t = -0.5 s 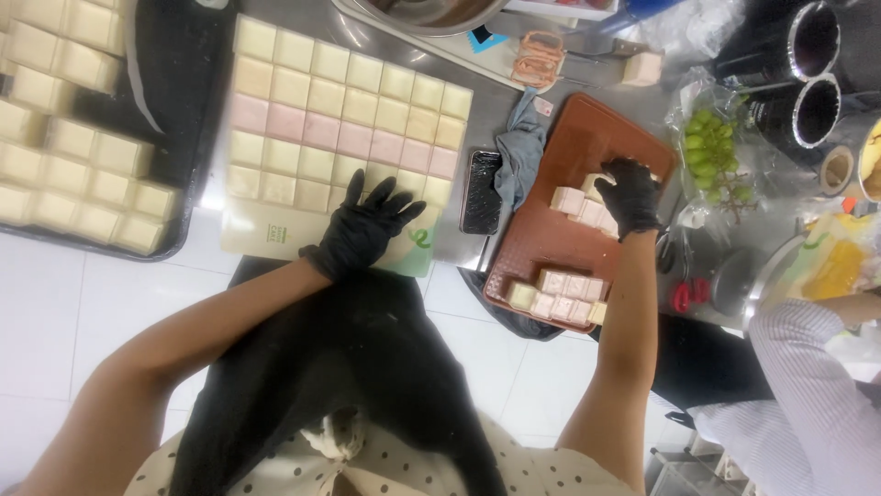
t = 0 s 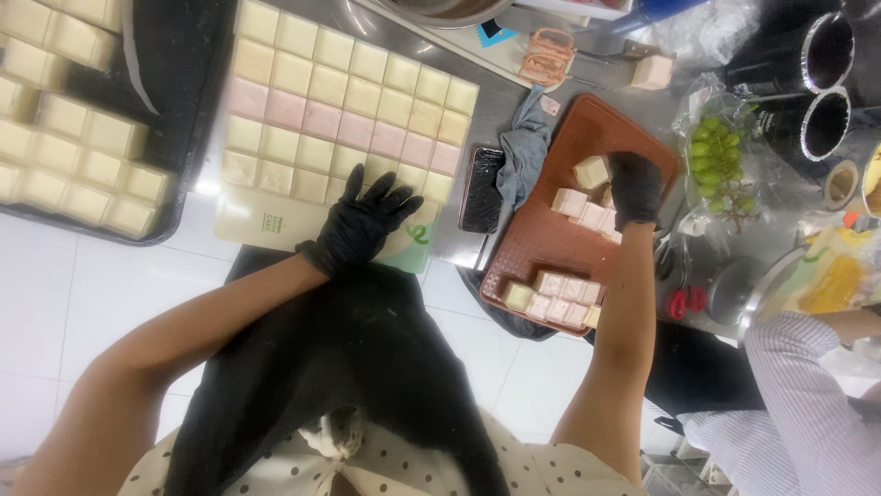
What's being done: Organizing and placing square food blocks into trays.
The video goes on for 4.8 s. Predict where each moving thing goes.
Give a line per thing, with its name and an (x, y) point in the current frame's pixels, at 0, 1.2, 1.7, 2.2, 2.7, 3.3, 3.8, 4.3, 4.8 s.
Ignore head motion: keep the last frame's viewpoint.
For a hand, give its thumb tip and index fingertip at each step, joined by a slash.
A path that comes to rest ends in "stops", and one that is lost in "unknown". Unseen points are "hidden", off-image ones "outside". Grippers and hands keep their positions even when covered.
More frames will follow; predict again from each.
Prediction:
cream-colored food block: (592, 172) (432, 223) (431, 213) stops
white tape strip with small roll: (132, 58) (132, 58) (132, 58) (132, 58) (132, 58) (132, 58) (127, 25) (260, 151) (354, 281)
left hand: (394, 218)/(418, 199) (397, 218)/(418, 193) (411, 231)/(426, 190) (417, 235)/(442, 205) (418, 235)/(437, 191) (276, 126)/(225, 60) outside (318, 299)/(346, 270) (288, 268)/(303, 249)
right hand: (607, 158)/(609, 161) (427, 241)/(440, 209) (417, 229)/(446, 204) (431, 228)/(446, 201) (457, 194)/(464, 170) (414, 163)/(457, 138) (371, 169)/(406, 133) (352, 305)/(398, 207) (398, 287)/(398, 297)

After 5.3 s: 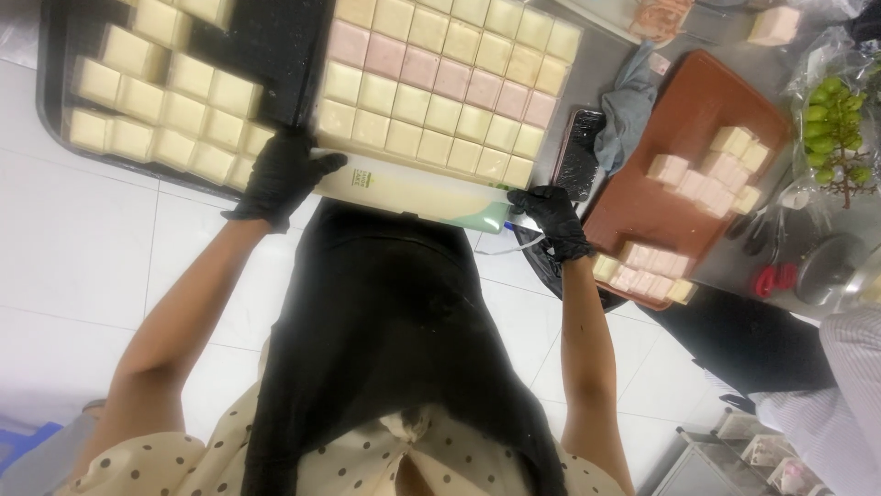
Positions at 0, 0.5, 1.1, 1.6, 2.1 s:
left hand: (342, 158)/(322, 151) (342, 151)/(309, 123) (340, 153)/(312, 123) (345, 154)/(320, 134) (342, 148)/(314, 128)
right hand: (512, 197)/(512, 203) (507, 195)/(513, 205) (514, 207)/(535, 191) (373, 189)/(355, 159) (498, 230)/(497, 206)

